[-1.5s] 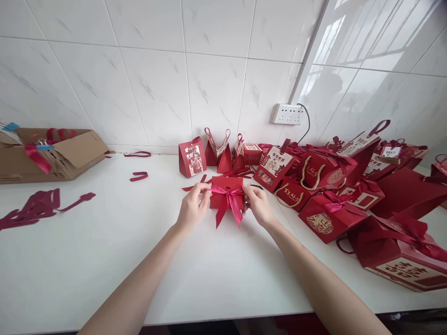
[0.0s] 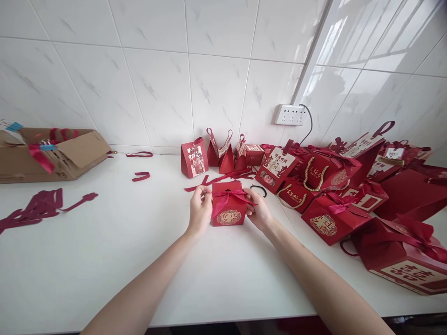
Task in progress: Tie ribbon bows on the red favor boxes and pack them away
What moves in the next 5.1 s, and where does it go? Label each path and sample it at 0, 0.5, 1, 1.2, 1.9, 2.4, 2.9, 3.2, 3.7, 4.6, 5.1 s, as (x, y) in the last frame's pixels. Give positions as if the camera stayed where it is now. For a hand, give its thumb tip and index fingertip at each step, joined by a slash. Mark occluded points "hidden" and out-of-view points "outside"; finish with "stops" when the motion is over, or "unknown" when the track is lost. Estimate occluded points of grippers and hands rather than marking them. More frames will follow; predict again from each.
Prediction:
red favor box with gold round emblem and ribbon bow: (228, 205) (226, 204) (223, 196) (222, 196) (228, 192) outside hidden hidden hidden hidden hidden
left hand: (211, 195)/(209, 196) (224, 195)/(210, 184) (222, 199)/(209, 177) (221, 201)/(208, 175) (217, 204)/(207, 174) (235, 212)/(239, 207) outside outside outside unknown
right hand: (243, 188)/(251, 200) (233, 199)/(230, 197) (232, 212)/(233, 202) (233, 214)/(236, 205) (237, 212)/(246, 174) outside unknown

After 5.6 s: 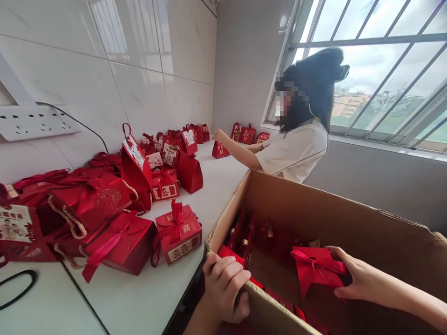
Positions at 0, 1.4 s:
red favor box with gold round emblem and ribbon bow: (318, 269) (259, 286)
left hand: (244, 293)/(250, 275) (254, 299)/(251, 277)
right hand: (340, 287)/(321, 253) (272, 301)/(267, 276)

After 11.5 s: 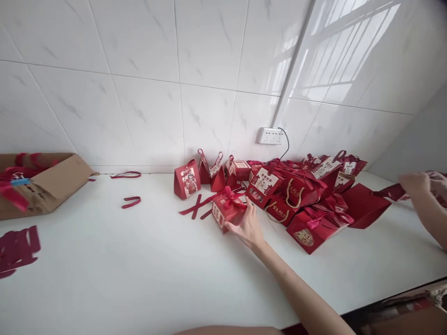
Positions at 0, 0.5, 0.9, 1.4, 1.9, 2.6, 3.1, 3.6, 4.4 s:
red favor box with cream double-happiness panels and ribbon bow: (228, 210) (226, 214) (223, 218) (227, 217) (228, 214) (230, 219) stops
left hand: outside (261, 264)/(270, 257) (212, 209)/(210, 208) (214, 215)/(212, 224) (221, 223)/(217, 231) (224, 218)/(218, 220) (222, 217)/(219, 218) (221, 216)/(218, 217) (217, 219)/(217, 216)
right hand: (228, 221)/(246, 199) (251, 207)/(246, 198) (250, 209)/(242, 207) (230, 234)/(240, 199) (235, 229)/(243, 198) (243, 227)/(243, 205) (246, 211)/(246, 221) (249, 210)/(248, 221) (249, 208)/(244, 217)

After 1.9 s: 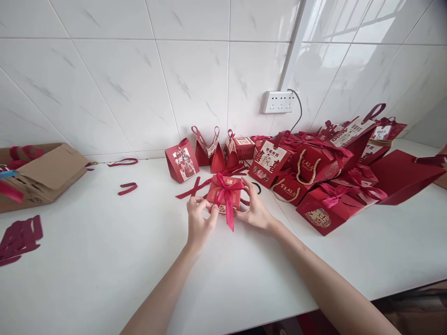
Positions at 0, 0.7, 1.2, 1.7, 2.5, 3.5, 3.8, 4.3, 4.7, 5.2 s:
left hand: (215, 206)/(210, 214) (216, 200)/(210, 203) (213, 200)/(211, 201) (212, 198)/(210, 200) (208, 202)/(209, 199) (229, 211)/(207, 181) (231, 210)/(202, 182) (228, 209)/(205, 186) (225, 200)/(208, 189) (229, 203)/(209, 191)
right hand: (232, 212)/(240, 177) (238, 210)/(239, 185) (242, 192)/(244, 202) (245, 190)/(245, 202) (245, 188)/(242, 198) (245, 190)/(241, 199) (245, 189)/(241, 194) (214, 228)/(229, 239) (223, 227)/(228, 237) (227, 235)/(233, 245)

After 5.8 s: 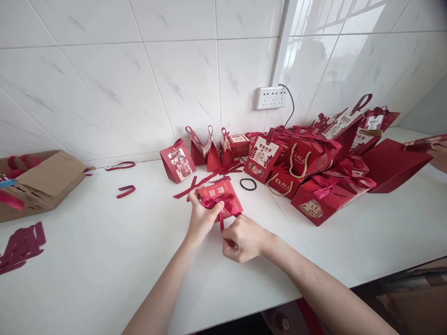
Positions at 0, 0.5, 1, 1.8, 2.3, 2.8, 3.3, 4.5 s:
red favor box with cream double-happiness panels and ribbon bow: (220, 200) (219, 200) (221, 202) (224, 204) (223, 203) (222, 202) (223, 200) (228, 224)
left hand: (222, 200)/(203, 190) (224, 202)/(205, 190) (226, 204)/(206, 186) (226, 207)/(226, 207) (224, 205)/(217, 203) (210, 200)/(207, 205) (207, 200)/(204, 205) (217, 197)/(209, 193)
right hand: (228, 242)/(237, 247) (235, 205)/(231, 202) (236, 197)/(234, 200) (235, 193)/(236, 191) (233, 197)/(237, 200) (234, 192)/(238, 198) (236, 189)/(239, 197) (230, 212)/(220, 211)

